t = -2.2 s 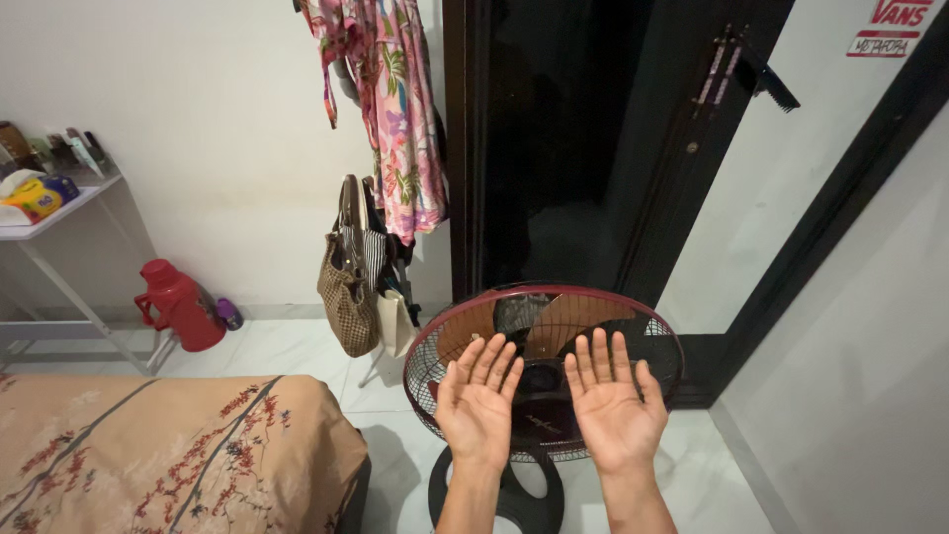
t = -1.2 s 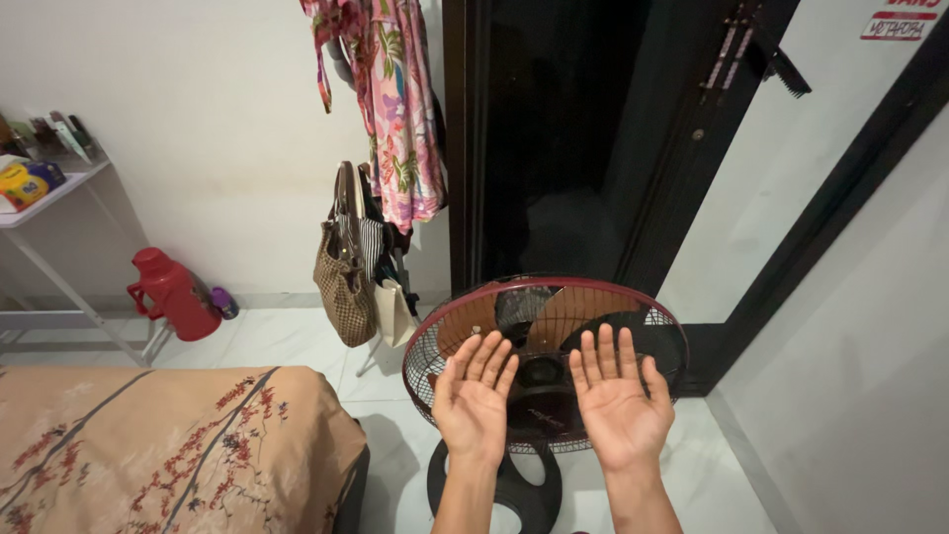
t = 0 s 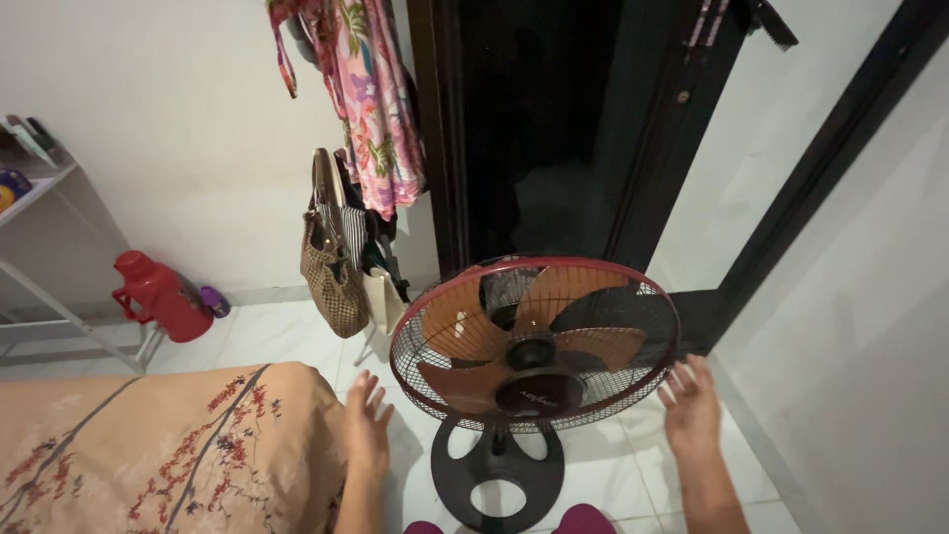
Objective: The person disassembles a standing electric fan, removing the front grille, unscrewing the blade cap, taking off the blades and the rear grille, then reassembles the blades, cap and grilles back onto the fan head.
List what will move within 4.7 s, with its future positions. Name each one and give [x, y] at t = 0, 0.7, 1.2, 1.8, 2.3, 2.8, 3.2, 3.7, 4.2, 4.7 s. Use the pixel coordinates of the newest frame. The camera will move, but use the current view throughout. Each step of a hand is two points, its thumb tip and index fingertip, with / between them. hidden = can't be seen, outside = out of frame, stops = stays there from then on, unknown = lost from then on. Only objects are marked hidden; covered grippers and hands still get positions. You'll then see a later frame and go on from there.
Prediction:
left hand: [357, 379]/[366, 367] [380, 353]/[374, 332] [518, 280]/[510, 257] [516, 275]/[515, 258] [514, 274]/[512, 259] [515, 273]/[516, 259] [519, 273]/[517, 259] [407, 335]/[414, 314] [411, 345]/[403, 333] [404, 347]/[393, 330]
right hand: [703, 362]/[690, 353] [687, 356]/[666, 342] [581, 317]/[596, 279] [555, 315]/[583, 277] [554, 304]/[583, 284] [557, 303]/[585, 289] [561, 302]/[587, 289] [566, 300]/[593, 285] [564, 306]/[590, 292] [560, 316]/[587, 303]

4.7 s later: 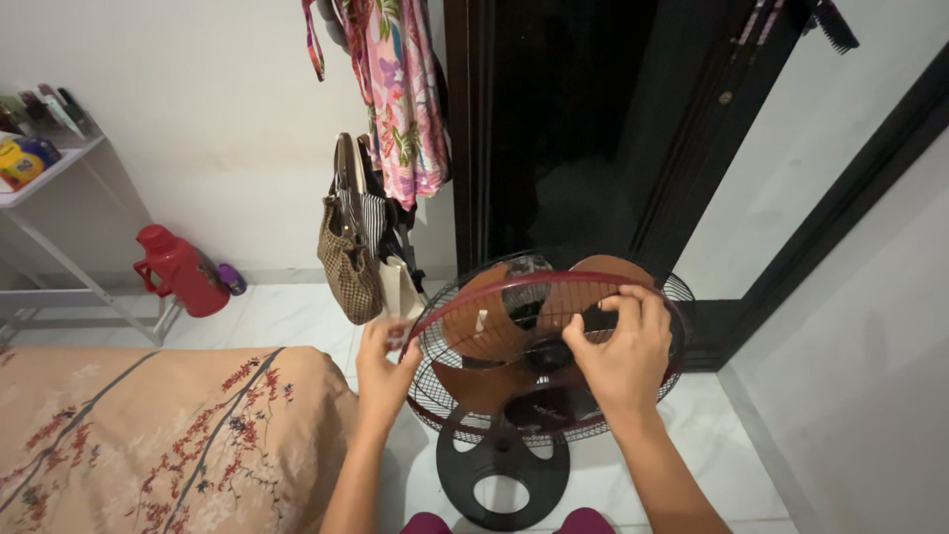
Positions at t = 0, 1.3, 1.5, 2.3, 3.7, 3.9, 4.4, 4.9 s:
red-rimmed wire fan grille: [549, 368] [605, 483] [596, 517] outside outside outside outside outside
left hand: [416, 340]/[407, 321] [432, 474]/[448, 459] [432, 511]/[441, 475] outside outside outside outside outside/[213, 532]
right hand: [579, 319]/[608, 308] [726, 479]/[761, 458] [760, 517]/[799, 483] [534, 456]/[540, 422] [287, 441]/[266, 414] [286, 442]/[269, 417] [338, 458]/[328, 441] [535, 425]/[534, 409]

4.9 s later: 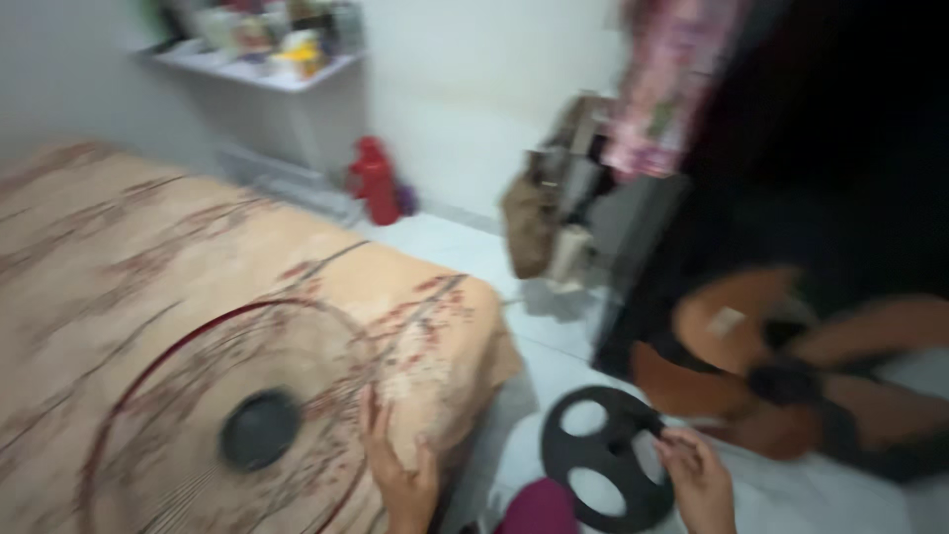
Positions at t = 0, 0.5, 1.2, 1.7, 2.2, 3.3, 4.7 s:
black blade cap: [780, 384] [780, 384] [738, 378] [725, 379] [724, 382] [701, 384] [700, 378]
orange fan blades: [783, 377] [783, 377] [757, 368] [746, 367] [755, 370] [736, 369] [726, 364]
left hand: [422, 439]/[387, 401] [649, 439]/[653, 397] [636, 329]/[593, 290] [622, 336]/[591, 293] [671, 365]/[648, 331] [718, 392]/[682, 390] [695, 366]/[704, 391]
right hand: [667, 445]/[669, 430] [795, 489]/[788, 474] [705, 371]/[714, 382] [701, 372]/[721, 385] [794, 392]/[808, 370] [780, 386]/[781, 380] [772, 397]/[769, 390]

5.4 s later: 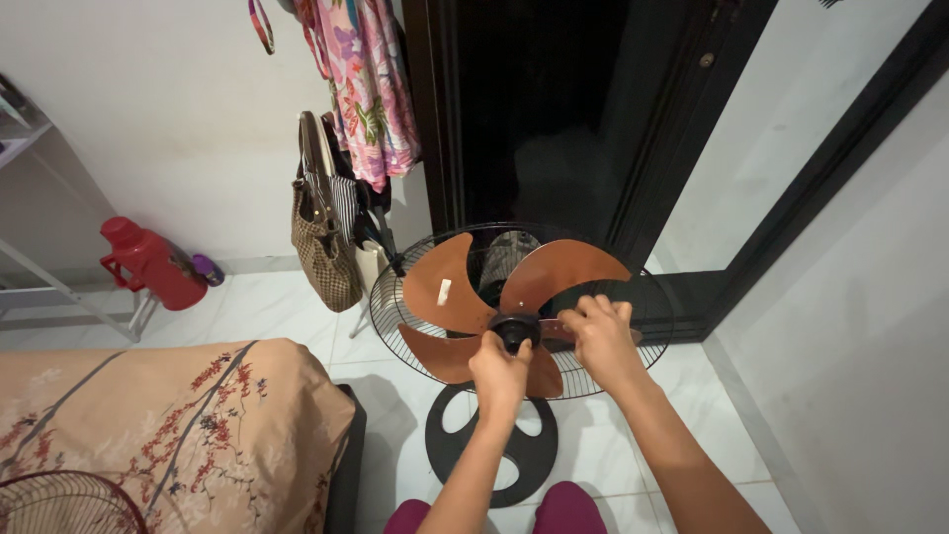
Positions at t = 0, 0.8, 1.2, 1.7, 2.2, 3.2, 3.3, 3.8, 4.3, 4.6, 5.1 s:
left hand: [528, 342]/[506, 352] [510, 335]/[527, 344] [519, 333]/[523, 344] [508, 337]/[523, 341] [501, 344]/[517, 354] [519, 339]/[515, 343] [506, 343]/[508, 345] [518, 342]/[515, 344] [513, 339]/[521, 341] [506, 339]/[513, 345] [512, 340]/[512, 343]

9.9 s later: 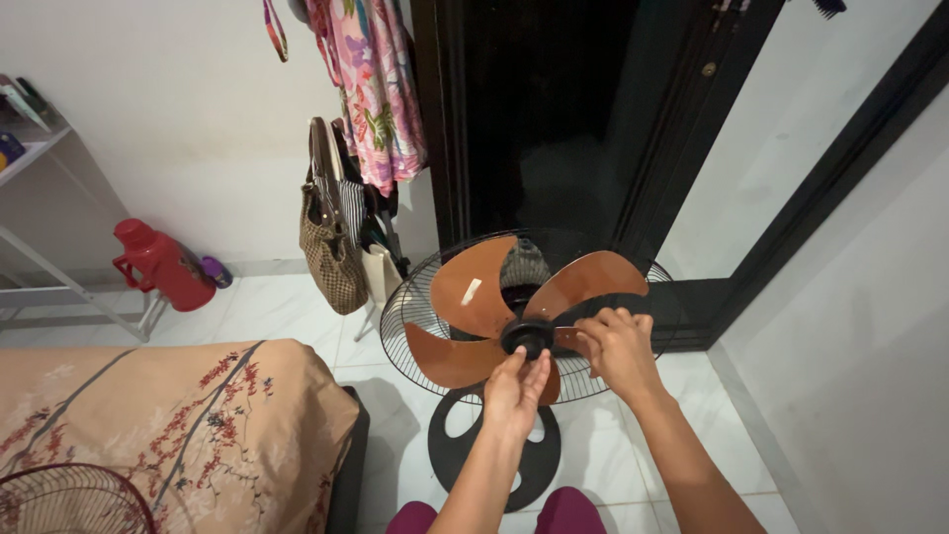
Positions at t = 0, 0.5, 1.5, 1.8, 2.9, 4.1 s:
black blade cap: [529, 346] [530, 346] [529, 347] [529, 346] [530, 348] [513, 386]
left hand: [520, 347]/[526, 351] [519, 351]/[528, 351] [516, 350]/[531, 352] [523, 343]/[532, 349] [522, 344]/[533, 352] [501, 365]/[509, 363]

